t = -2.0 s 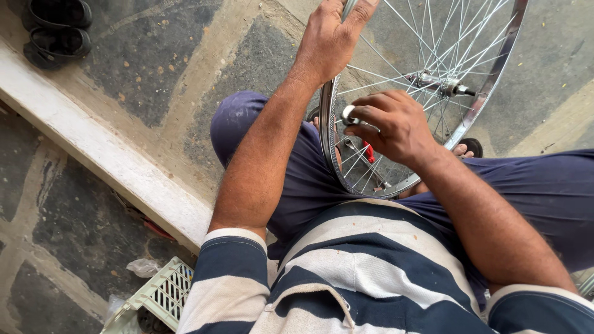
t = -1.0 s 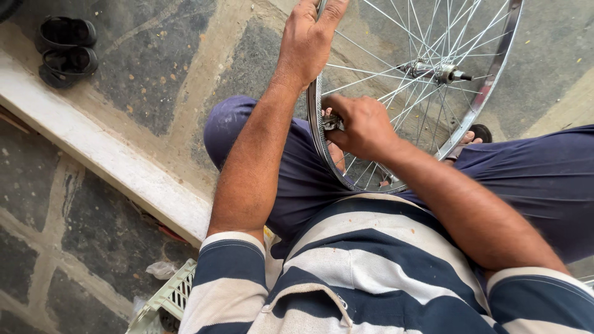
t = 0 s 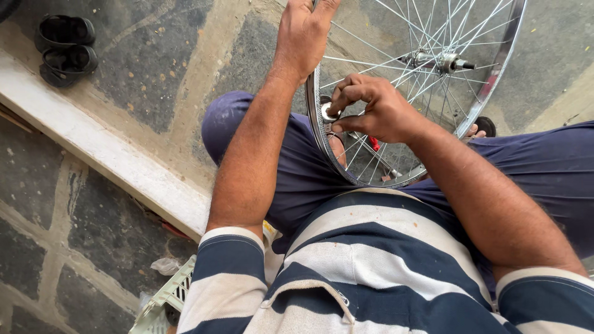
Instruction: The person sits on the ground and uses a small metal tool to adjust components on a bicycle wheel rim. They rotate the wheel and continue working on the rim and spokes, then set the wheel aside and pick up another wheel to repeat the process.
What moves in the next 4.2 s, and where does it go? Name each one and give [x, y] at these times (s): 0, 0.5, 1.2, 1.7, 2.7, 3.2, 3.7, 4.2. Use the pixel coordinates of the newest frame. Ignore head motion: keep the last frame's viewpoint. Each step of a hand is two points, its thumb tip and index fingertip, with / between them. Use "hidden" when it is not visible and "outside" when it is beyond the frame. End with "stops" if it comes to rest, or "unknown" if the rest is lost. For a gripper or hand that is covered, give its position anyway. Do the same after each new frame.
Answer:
chrome spoked bicycle wheel: [434, 61] [432, 63] [420, 77] [427, 58] [435, 46] [434, 49] stops
small round metal spoke wrench: [329, 111] [330, 115] [338, 117] [336, 123] [332, 95] [332, 101] stops
left hand: outside/[329, 16] outside/[322, 30] outside outside outside outside/[330, 3] outside/[326, 14] outside/[319, 27]
right hand: [335, 132]/[333, 118] [333, 118]/[326, 98] [333, 132]/[332, 110] [338, 131]/[338, 123] [331, 112]/[325, 92] [332, 113]/[336, 99] [333, 111]/[333, 89] [330, 112]/[326, 88]

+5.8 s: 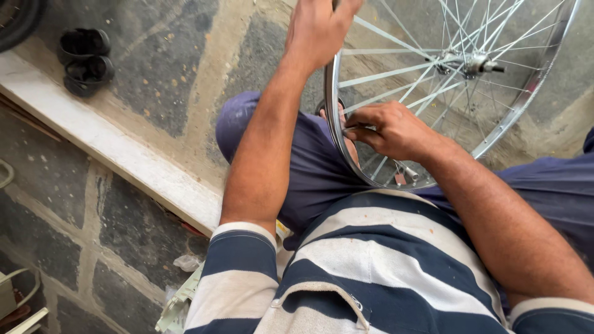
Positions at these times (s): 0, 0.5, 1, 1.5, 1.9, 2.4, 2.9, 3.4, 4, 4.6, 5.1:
chrome spoked bicycle wheel: [459, 63] [473, 71] [473, 74] [473, 73] [473, 73] [473, 71] [472, 71] [473, 70] [470, 71] [459, 77] [471, 67]
small round metal spoke wrench: [351, 129] [355, 103] [355, 106] [355, 116] [357, 111] [358, 108] [355, 106] [354, 110] [354, 109] [352, 140] [353, 102]
left hand: [355, 3]/[342, 1] [369, 7]/[356, 19] [369, 12]/[356, 28] [369, 12]/[353, 28] [370, 10]/[352, 29] [369, 12]/[355, 28] [370, 11]/[359, 20] [369, 8]/[358, 16] [368, 9]/[357, 16] outside/[344, 10] [366, 0]/[351, 22]
right hand: [346, 136]/[349, 129] [349, 110]/[348, 104] [351, 126]/[349, 100] [353, 127]/[352, 118] [347, 127]/[349, 109] [361, 122]/[369, 116] [353, 112]/[351, 108] [355, 121]/[355, 89] [345, 121]/[359, 103] [348, 147]/[345, 137] [350, 110]/[347, 101]

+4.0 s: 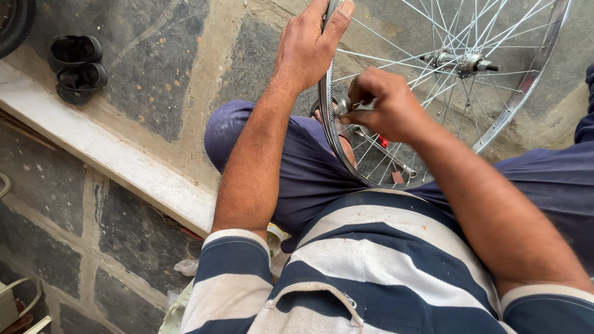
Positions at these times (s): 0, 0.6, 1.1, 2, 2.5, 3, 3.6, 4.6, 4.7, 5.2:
chrome spoked bicycle wheel: [455, 63] [444, 69] [455, 59] [457, 60] [451, 61] [450, 62] [457, 65] [459, 64] [458, 64] [454, 64]
small round metal spoke wrench: [342, 108] [342, 138] [341, 100] [342, 109] [337, 109] [337, 111] [341, 87] [340, 94] stops
left hand: [349, 6]/[339, 13] outside/[325, 7] outside/[333, 20] outside/[332, 24] outside/[331, 26] outside/[330, 4] [347, 6]/[324, 40] stops
right hand: [333, 120]/[347, 101] [338, 146]/[335, 136] [338, 109]/[334, 100] [342, 124]/[338, 108] [336, 119]/[344, 106] [337, 119]/[342, 114] [341, 88]/[338, 82] [339, 108]/[342, 89] [336, 107]/[341, 84] [336, 109]/[335, 84]

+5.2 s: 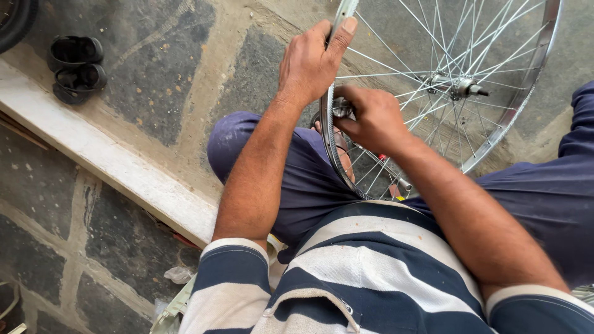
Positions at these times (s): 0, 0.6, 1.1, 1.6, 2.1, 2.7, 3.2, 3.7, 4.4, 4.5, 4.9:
small round metal spoke wrench: [341, 109] [337, 106] [345, 111] [338, 110] [341, 110] [349, 143] [341, 108] [344, 112] [345, 108] [349, 115] [349, 113]
left hand: [352, 25]/[331, 54] [349, 27]/[331, 55] [350, 26]/[329, 55] [348, 25]/[328, 56] [351, 27]/[327, 55] [348, 36]/[330, 40] [350, 35]/[332, 55] [354, 34]/[331, 54] stops
right hand: [337, 121]/[337, 98] [340, 116]/[339, 110] [333, 123]/[345, 100] [338, 122]/[337, 95] [333, 128]/[333, 95] [355, 151]/[349, 140] [351, 111]/[346, 106] [341, 125]/[341, 116] [341, 122]/[339, 112] [347, 122]/[351, 107] [345, 122]/[357, 99]

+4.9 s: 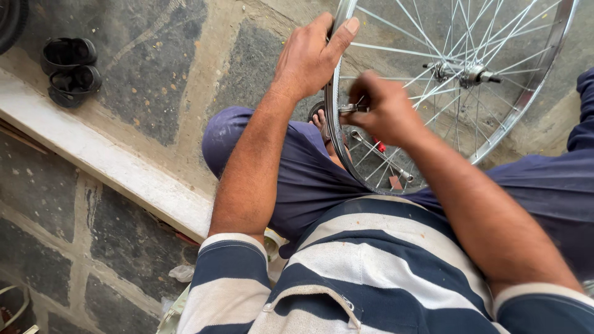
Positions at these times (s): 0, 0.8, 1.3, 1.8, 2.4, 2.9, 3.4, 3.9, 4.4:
chrome spoked bicycle wheel: [458, 73] [458, 73] [446, 70] [442, 77] [446, 78] stops
small round metal spoke wrench: [349, 109] [348, 107] [338, 133] [353, 130] [338, 103] [337, 104] [336, 103] [333, 109] [335, 108]
left hand: [353, 23]/[329, 46] [353, 21]/[331, 45] [343, 10]/[324, 20] [342, 13]/[324, 30] [345, 16]/[324, 46] [347, 18]/[323, 47] [346, 17]/[323, 50] stops
right hand: [345, 118]/[357, 95] [349, 119]/[346, 106] [339, 148]/[331, 119] [350, 137]/[348, 125] [340, 111]/[341, 102] [335, 122]/[333, 95] [328, 125]/[327, 96] [330, 124]/[331, 112] [330, 128]/[330, 95]

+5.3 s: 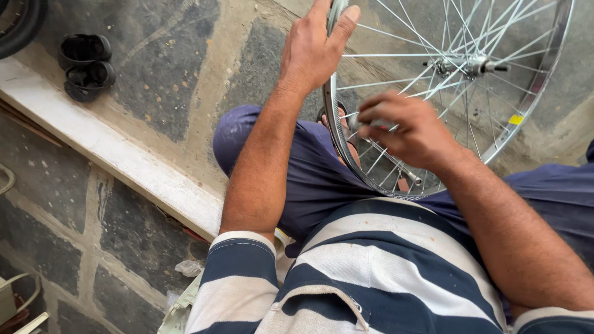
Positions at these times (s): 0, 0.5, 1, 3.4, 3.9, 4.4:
chrome spoked bicycle wheel: [460, 66] [467, 68] [466, 73] [449, 65] [453, 73] [450, 72]
small round metal spoke wrench: [355, 122] [346, 116] [349, 119] [338, 109] [341, 113] [339, 115]
left hand: [355, 15]/[341, 6] [359, 15]/[340, 23] [361, 16]/[343, 17] [342, 12]/[329, 15] [350, 7]/[332, 15] [347, 8]/[335, 13]
right hand: [363, 134]/[365, 124] [353, 126]/[351, 120] [345, 134]/[351, 114] [349, 142]/[344, 123] [340, 131]/[337, 104] [341, 133]/[336, 108]

